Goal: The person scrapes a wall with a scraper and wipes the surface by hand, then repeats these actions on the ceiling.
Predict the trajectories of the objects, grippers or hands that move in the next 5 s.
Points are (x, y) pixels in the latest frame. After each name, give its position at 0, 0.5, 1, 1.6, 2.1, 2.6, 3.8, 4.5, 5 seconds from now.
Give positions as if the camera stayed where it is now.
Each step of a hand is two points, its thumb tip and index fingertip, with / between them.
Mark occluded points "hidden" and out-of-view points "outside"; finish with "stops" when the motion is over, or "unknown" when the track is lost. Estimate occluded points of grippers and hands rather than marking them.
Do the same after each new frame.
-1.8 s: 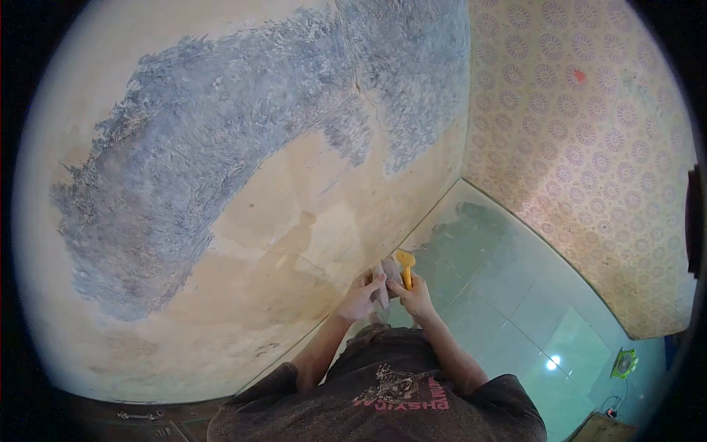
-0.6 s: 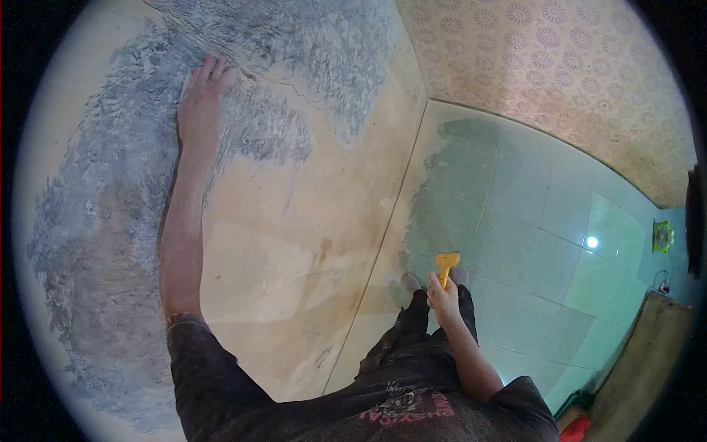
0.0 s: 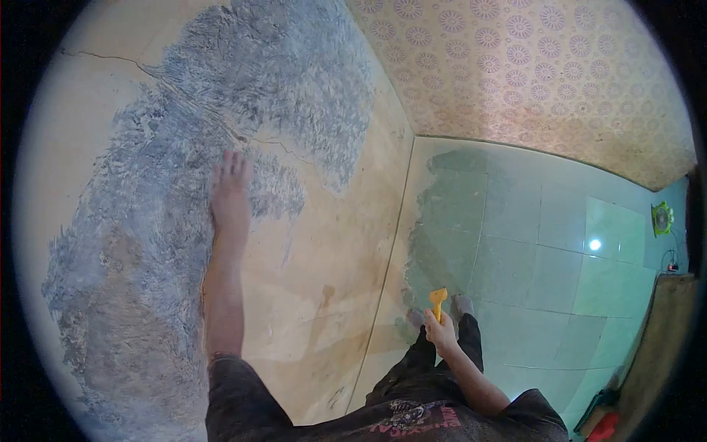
yellow scraper: (437, 301) (437, 293) (448, 302) (399, 270) (418, 273) (436, 280) (282, 283) (285, 278) (278, 274)
folded piece of sandpaper: (247, 169) (238, 170) hidden hidden hidden hidden (315, 324) (300, 318) hidden
left hand: (241, 186)/(247, 160) (238, 182)/(237, 154) (245, 236)/(243, 212) (224, 264)/(219, 238) (270, 266)/(272, 242) (279, 184)/(278, 161) (302, 309)/(305, 308) (275, 286)/(301, 275) (267, 276)/(287, 272)
right hand: (427, 311)/(427, 317) (427, 306)/(427, 312) (439, 314)/(438, 320) (406, 274)/(394, 283) (425, 279)/(414, 286) (440, 286)/(430, 292) (287, 296)/(288, 274) (287, 289)/(289, 268) (282, 285)/(284, 264)

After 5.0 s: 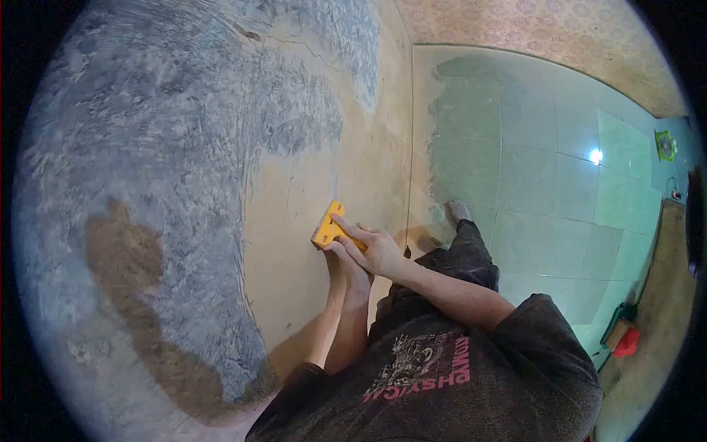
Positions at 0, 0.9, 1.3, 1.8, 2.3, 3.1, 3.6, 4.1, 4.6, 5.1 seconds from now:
yellow scraper: (334, 229) (327, 154) (326, 234) (328, 238) (327, 236) (320, 140) (332, 247) (332, 252) (332, 250) (330, 223)
left hand: (323, 237)/(341, 222) (308, 170)/(326, 154) (318, 245)/(332, 225) (343, 240)/(352, 233) (325, 236)/(349, 224) (307, 150)/(318, 140) (318, 262)/(333, 239) (329, 261)/(336, 246) (327, 259)/(345, 249) (333, 227)/(340, 215)
right hand: (343, 242)/(338, 213) (335, 169)/(335, 142) (343, 247)/(334, 219) (339, 253)/(330, 223) (340, 253)/(331, 223) (327, 156)/(326, 129) (344, 259)/(336, 232) (343, 266)/(336, 238) (342, 265)/(334, 236) (340, 238)/(333, 209)

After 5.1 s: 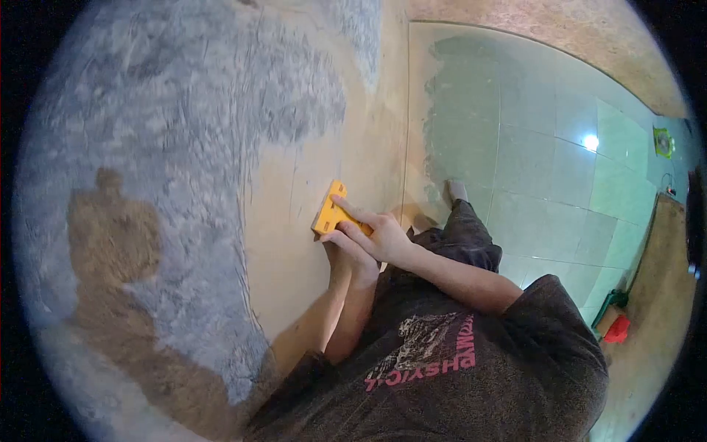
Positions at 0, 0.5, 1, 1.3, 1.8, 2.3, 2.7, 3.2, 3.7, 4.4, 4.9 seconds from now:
yellow scraper: (335, 213) (334, 141) (340, 198) (337, 237) (333, 225) (335, 197) (336, 177) (380, 149) (431, 212) (441, 253) (483, 207)
folded piece of sandpaper: hidden hidden hidden hidden hidden hidden hidden (400, 192) (412, 271) (451, 286) (495, 237)
left hand: (339, 219)/(344, 203) (315, 152)/(329, 134) (331, 214)/(339, 192) (323, 255)/(331, 229) (324, 235)/(327, 219) (330, 207)/(335, 190) (324, 180)/(337, 159) (368, 150)/(394, 149) (390, 262)/(411, 262) (434, 269)/(442, 264) (473, 230)/(484, 225)
right hand: (345, 229)/(338, 198) (342, 153)/(339, 125) (350, 210)/(349, 183) (347, 253)/(341, 224) (345, 240)/(339, 211) (347, 211)/(340, 184) (351, 187)/(343, 162) (386, 162)/(383, 145) (437, 230)/(429, 229) (453, 268)/(455, 249) (503, 216)/(500, 214)

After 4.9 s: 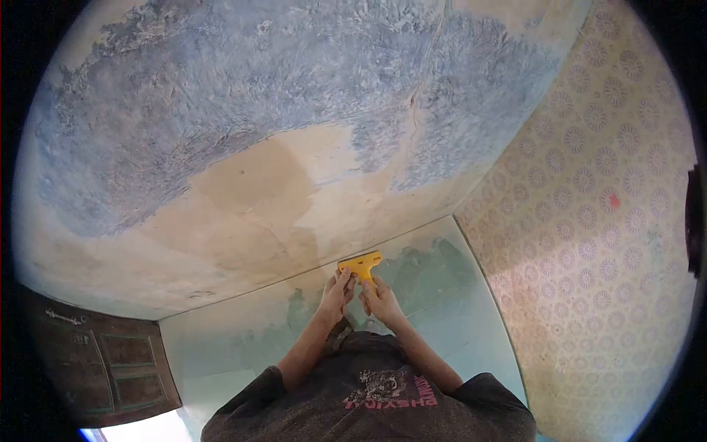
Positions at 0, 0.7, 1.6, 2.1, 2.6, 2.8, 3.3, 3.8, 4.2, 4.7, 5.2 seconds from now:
yellow scraper: (361, 266) (374, 226) (359, 163) (358, 164) (369, 156) (375, 153) (376, 164) (369, 165) (403, 138) (367, 161) (388, 147)
folded piece of sandpaper: (348, 287) hidden (229, 53) (211, 63) (206, 65) (209, 62) (211, 65) (202, 67) (208, 64) stops
left hand: (345, 267)/(351, 276) (359, 228)/(366, 235) (242, 49)/(235, 31) (226, 59)/(220, 42) (219, 60)/(214, 44) (224, 57)/(219, 42) (227, 59)/(221, 48) (210, 63)/(210, 48) (216, 60)/(212, 46) (221, 58)/(222, 48) (216, 61)/(221, 50)
right hand: (364, 282)/(363, 284) (374, 240)/(378, 239) (354, 173)/(361, 158) (351, 172)/(361, 158) (365, 161)/(375, 152) (371, 157)/(379, 148) (372, 170)/(383, 160) (363, 171)/(373, 161) (397, 140)/(406, 138) (361, 169)/(370, 158) (383, 152)/(394, 143)

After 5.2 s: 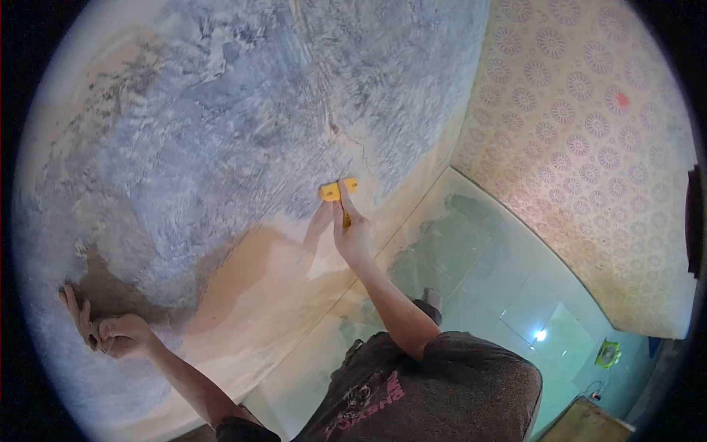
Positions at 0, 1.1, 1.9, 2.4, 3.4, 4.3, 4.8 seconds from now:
yellow scraper: (339, 193) (325, 264) (299, 17) outside (209, 9) (184, 6) (177, 3)
folded piece of sandpaper: (94, 336) (99, 340) (345, 231) (343, 329) (96, 326) (100, 309) (102, 310)
left hand: (94, 336)/(86, 298) (97, 335)/(86, 302) (348, 230)/(324, 211) (349, 326)/(339, 308) (91, 316)/(65, 291) (91, 297)/(67, 273) (92, 299)/(67, 275)
right hand: (337, 205)/(344, 183) (332, 279)/(323, 260) (350, 38)/(296, 15) (282, 13)/outside (217, 43)/outside (191, 41)/outside (190, 41)/outside

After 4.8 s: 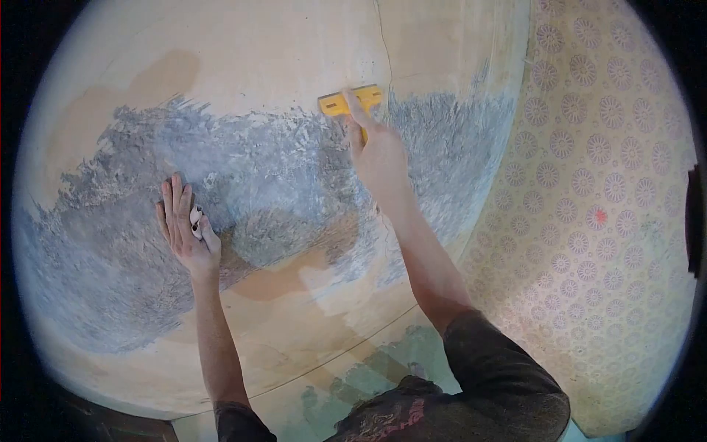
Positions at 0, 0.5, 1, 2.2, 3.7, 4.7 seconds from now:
yellow scraper: (351, 105) (348, 99) (339, 129) (359, 109) (355, 125) (351, 92)
left hand: (197, 209)/(186, 181) (199, 210)/(188, 184) (200, 209)/(189, 184) (202, 212)/(192, 188) (198, 219)/(191, 193) (203, 216)/(196, 194)
right hand: (350, 128)/(351, 98) (343, 122)/(345, 92) (336, 145)/(337, 115) (355, 131)/(358, 102) (352, 137)/(351, 105) (350, 115)/(350, 88)

